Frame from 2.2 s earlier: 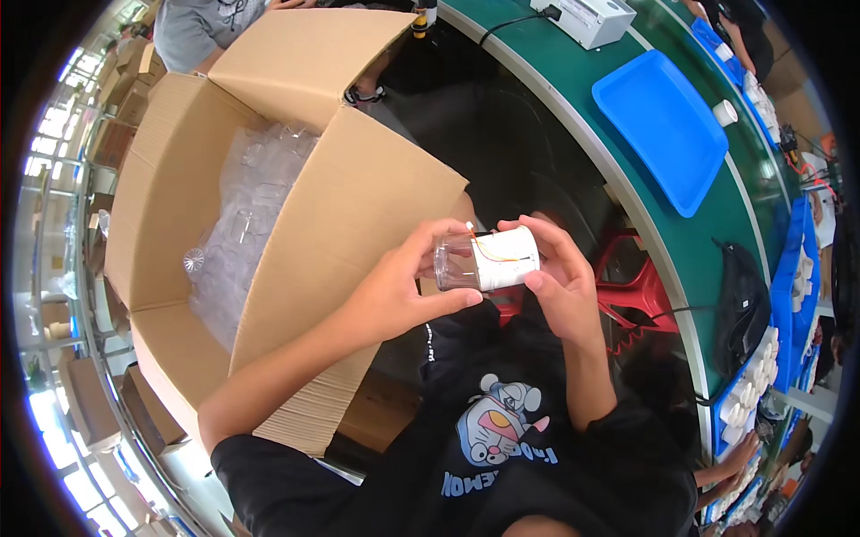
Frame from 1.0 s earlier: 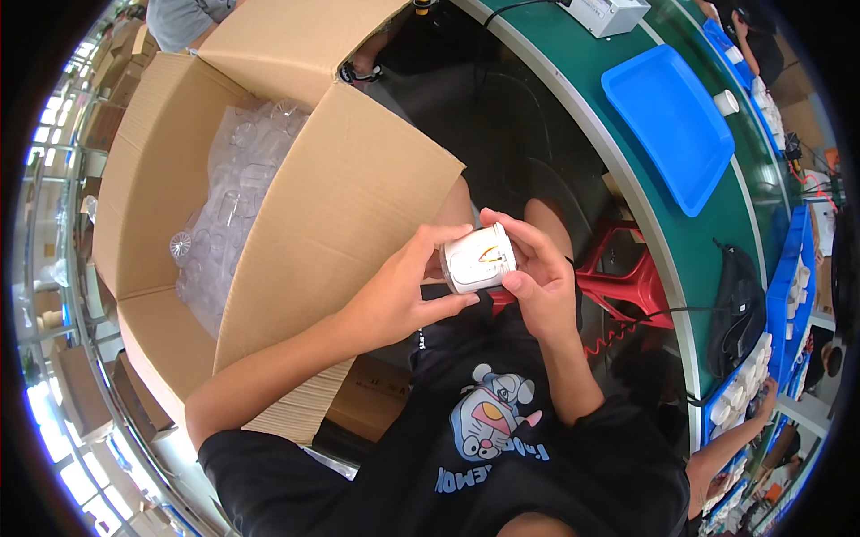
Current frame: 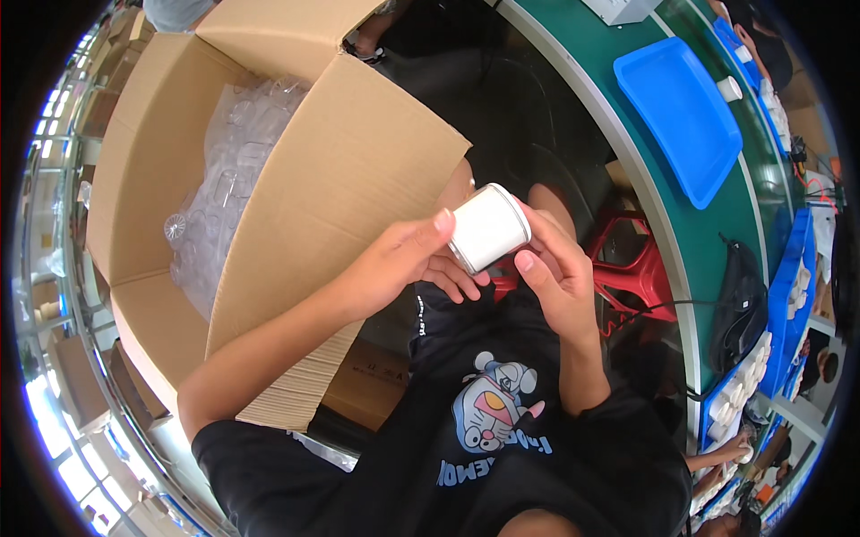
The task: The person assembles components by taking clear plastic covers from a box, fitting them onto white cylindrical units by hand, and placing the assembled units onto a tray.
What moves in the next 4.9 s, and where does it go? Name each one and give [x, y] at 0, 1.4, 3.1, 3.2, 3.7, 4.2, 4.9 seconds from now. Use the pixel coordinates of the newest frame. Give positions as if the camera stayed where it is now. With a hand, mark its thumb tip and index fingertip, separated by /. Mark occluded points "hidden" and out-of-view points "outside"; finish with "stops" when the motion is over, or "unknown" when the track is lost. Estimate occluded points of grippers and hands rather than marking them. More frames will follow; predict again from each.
white cylindrical unit with wire: [488, 227] [475, 235] [752, 92] [758, 108] [769, 129] [760, 83] [760, 83]
clear plastic cover: [484, 230] [471, 239] [742, 93] [751, 111] [754, 100] [758, 85] [758, 85]
left hand: [446, 205]/[484, 246] [463, 275]/[448, 207] [459, 279]/[459, 253] [454, 271]/[453, 250] [465, 241]/[475, 226] [446, 170]/[416, 156] [468, 181]/[442, 174]
right hand: [523, 254]/[515, 203] [458, 294]/[489, 204] [737, 99]/[757, 100] [748, 111]/[765, 115] [744, 100]/[758, 98] outside outside

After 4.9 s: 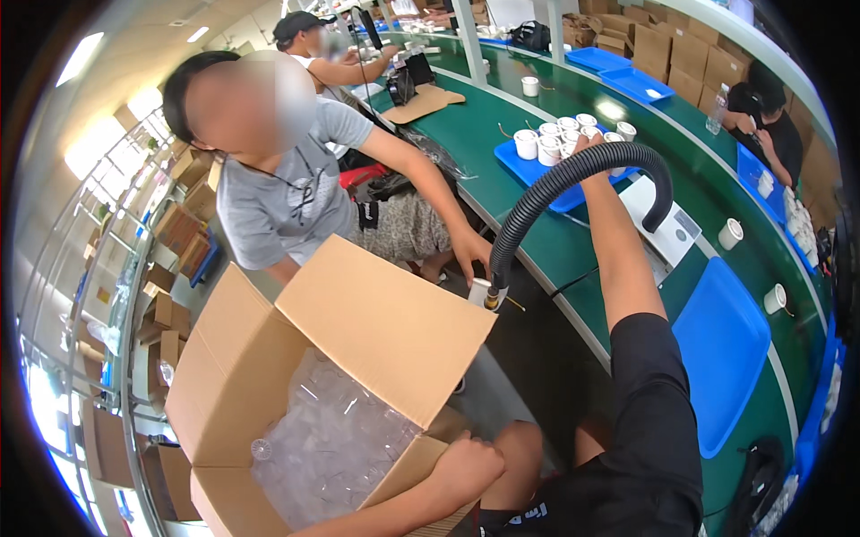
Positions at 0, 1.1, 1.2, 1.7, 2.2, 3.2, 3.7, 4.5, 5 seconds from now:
white cylindrical unit with wire: hidden hidden hidden [505, 187] [613, 327] [709, 352] [530, 377] [470, 305] [490, 362]
clear plastic cover: hidden hidden hidden hidden hidden hidden hidden [325, 445] [308, 461]
white cylindrical unit with wire: hidden hidden hidden [503, 217] [617, 367] [695, 394] stops
white cylindrical unit with wire: hidden hidden hidden hidden [603, 343] [704, 356] stops
left hand: [504, 474]/[483, 468] [489, 473]/[465, 468] [494, 473]/[468, 467] [486, 467]/[460, 456] [491, 460]/[462, 446] [307, 432]/[290, 413] [302, 441]/[277, 422] [309, 450]/[314, 431] [297, 468]/[308, 440]
right hand: [568, 155]/[589, 141] [513, 169]/[528, 144] [518, 169]/[536, 150] [480, 196]/[506, 164] [607, 351]/[627, 314] [704, 363]/[720, 334] [547, 357]/[524, 356] [481, 285]/[468, 294] [498, 355]/[494, 351]

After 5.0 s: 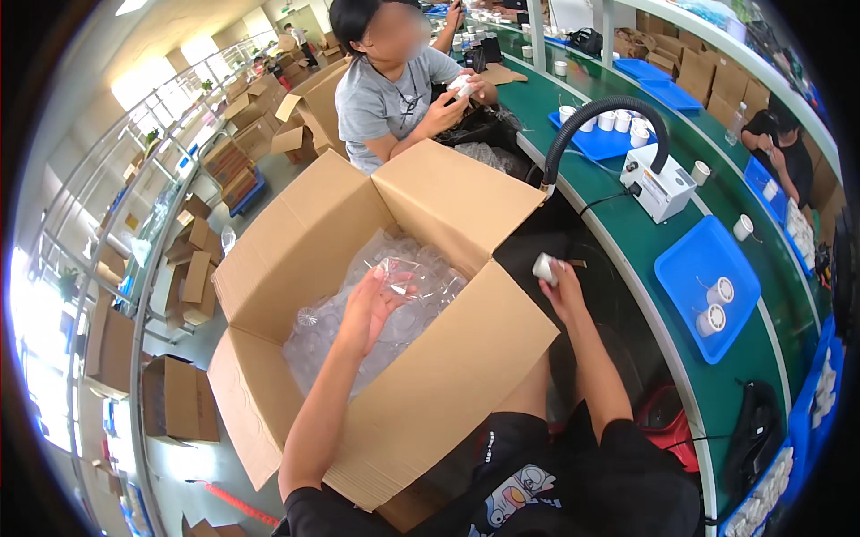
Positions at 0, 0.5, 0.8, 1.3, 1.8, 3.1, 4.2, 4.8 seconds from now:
white cylindrical unit with wire: [547, 268] [618, 367] [589, 423] [575, 402] [582, 386] [532, 390] [528, 388] [535, 383]
clear plastic cover: [396, 277] [575, 337] [559, 372] [549, 378] [547, 380] [526, 393] [525, 390] [533, 385]
left hand: [388, 275]/[401, 263] [514, 337]/[528, 309] [504, 350]/[530, 351] [529, 408]/[533, 364] [529, 417]/[532, 367] [539, 422]/[539, 371] [539, 415]/[537, 368] [524, 362]/[547, 378]
right hand: [555, 262]/[552, 261] [606, 372]/[619, 352] [568, 435]/[573, 413] [553, 419]/[568, 401] [564, 411]/[578, 376] [558, 402]/[561, 371] [561, 394]/[557, 366] [537, 422]/[565, 374]

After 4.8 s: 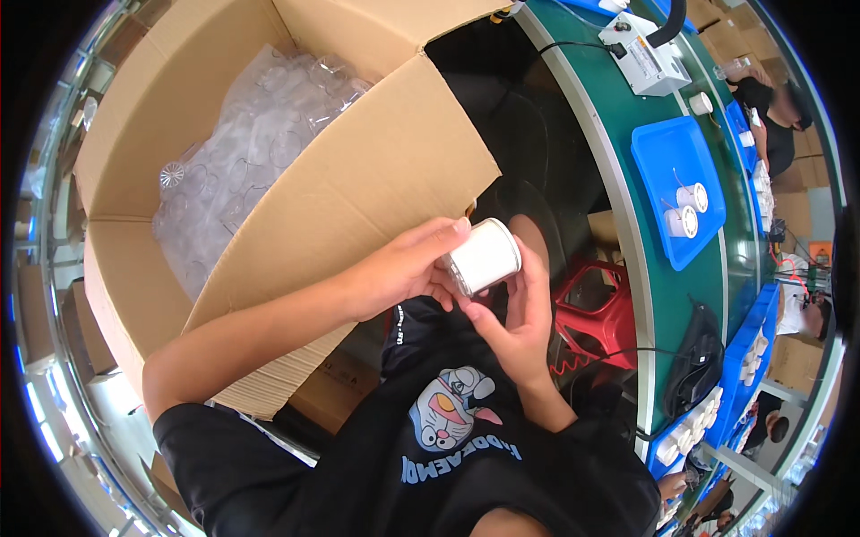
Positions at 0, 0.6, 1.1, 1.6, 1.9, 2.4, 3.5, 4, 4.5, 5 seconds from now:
white cylindrical unit with wire: [484, 255] [488, 263] [482, 281] [697, 231] [739, 250] [735, 261] [744, 242] stops
clear plastic cover: [480, 258] [485, 265] [480, 283] [695, 230] [738, 250] [734, 262] [742, 242] stops
white cylindrical unit with wire: [681, 222] [681, 222] [681, 222] [681, 222] [681, 222] [681, 222] [675, 210] [699, 220] [586, 267] [552, 310]
clear plastic cover: hidden hidden hidden hidden hidden hidden hidden [107, 167] [485, 268] [517, 263]
left hand: [457, 216]/[486, 241] [479, 254]/[483, 252] [456, 257]/[481, 291] [462, 295]/[466, 287] [468, 319]/[476, 298] [164, 315]/[165, 314] [193, 194]/[196, 168] [92, 216]/[102, 151] [487, 275]/[487, 243] [514, 262]/[515, 232]
right hand: [473, 305]/[514, 239] [474, 300]/[525, 241] [468, 311]/[510, 256] [692, 237]/[692, 224] [747, 240]/[742, 240] [727, 246]/[743, 256] [666, 216]/[681, 205] [708, 227]/[694, 207] [592, 262]/[585, 236] [559, 303]/[546, 285]

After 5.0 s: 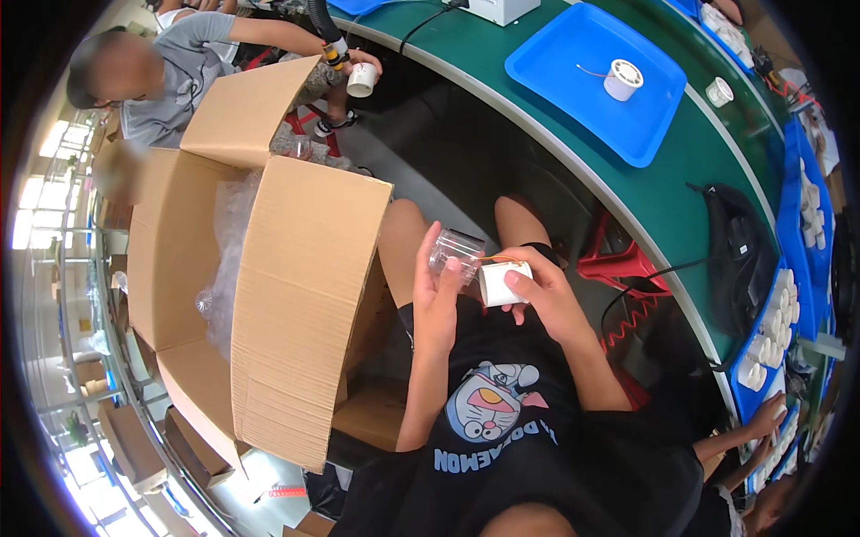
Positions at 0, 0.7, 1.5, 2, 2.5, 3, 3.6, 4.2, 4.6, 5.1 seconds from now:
white cylindrical unit with wire: [505, 283] [480, 317] [482, 335] [485, 300] [488, 289] [477, 284] [477, 295] [478, 294] [505, 274] [512, 284]
clear plastic cover: [457, 255] [454, 277] [462, 293] [460, 284] [461, 281] [454, 284] [468, 298] [472, 296] [503, 278] [513, 287]
left hand: [445, 257]/[446, 229] [440, 275]/[439, 256] [456, 293]/[463, 284] [459, 280]/[463, 274] [458, 272]/[465, 267] [452, 273]/[459, 266] [493, 327]/[463, 275] [498, 322]/[461, 278] [531, 312]/[483, 264] [519, 317]/[491, 266]
right hand: [511, 274]/[498, 261] [494, 297]/[465, 290] [485, 307]/[452, 308] [480, 305]/[490, 280] [488, 301]/[494, 273] [485, 299]/[488, 264] [499, 321]/[489, 251] [502, 306]/[484, 251] [541, 248]/[498, 236] [558, 242]/[505, 259]

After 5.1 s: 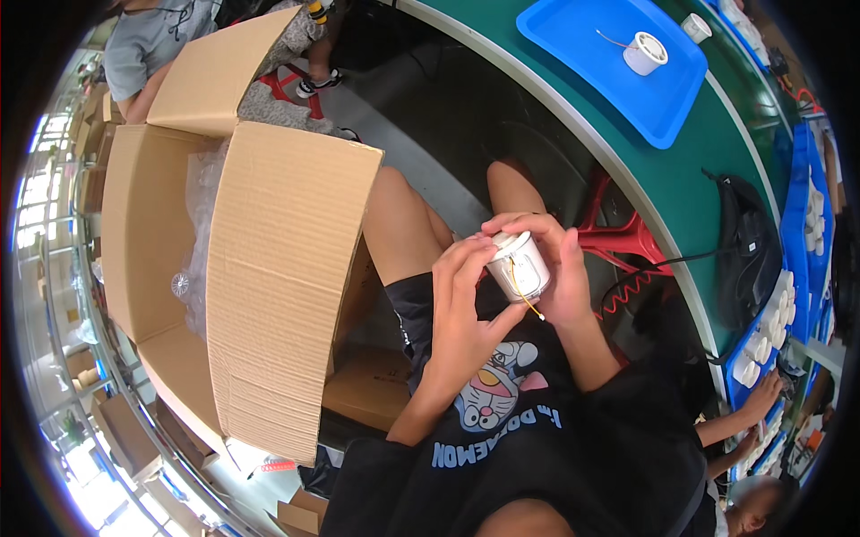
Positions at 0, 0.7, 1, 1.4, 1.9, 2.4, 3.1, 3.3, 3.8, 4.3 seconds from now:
white cylindrical unit with wire: [517, 266] [523, 265] [487, 275] [468, 261] [482, 283] [492, 309] [481, 275] [476, 266] [480, 264] [442, 298]
clear plastic cover: [519, 270] [524, 269] [486, 277] [465, 261] [479, 283] [490, 309] [481, 278] [476, 271] [479, 270] [442, 302]
left hand: [523, 301]/[496, 246] [533, 303]/[497, 245] [454, 297]/[480, 240] [424, 264]/[492, 250] [427, 290]/[494, 262] [438, 321]/[495, 278] [495, 304]/[454, 244] [489, 303]/[448, 237] [486, 284]/[455, 234] [442, 305]/[432, 286]
right hand: [572, 223]/[511, 238] [603, 215]/[521, 226] [576, 236]/[508, 218] [501, 297]/[487, 226] [512, 315]/[496, 237] [519, 342]/[502, 265] [514, 290]/[504, 212] [490, 287]/[480, 221] [489, 273]/[479, 226] [448, 295]/[441, 287]

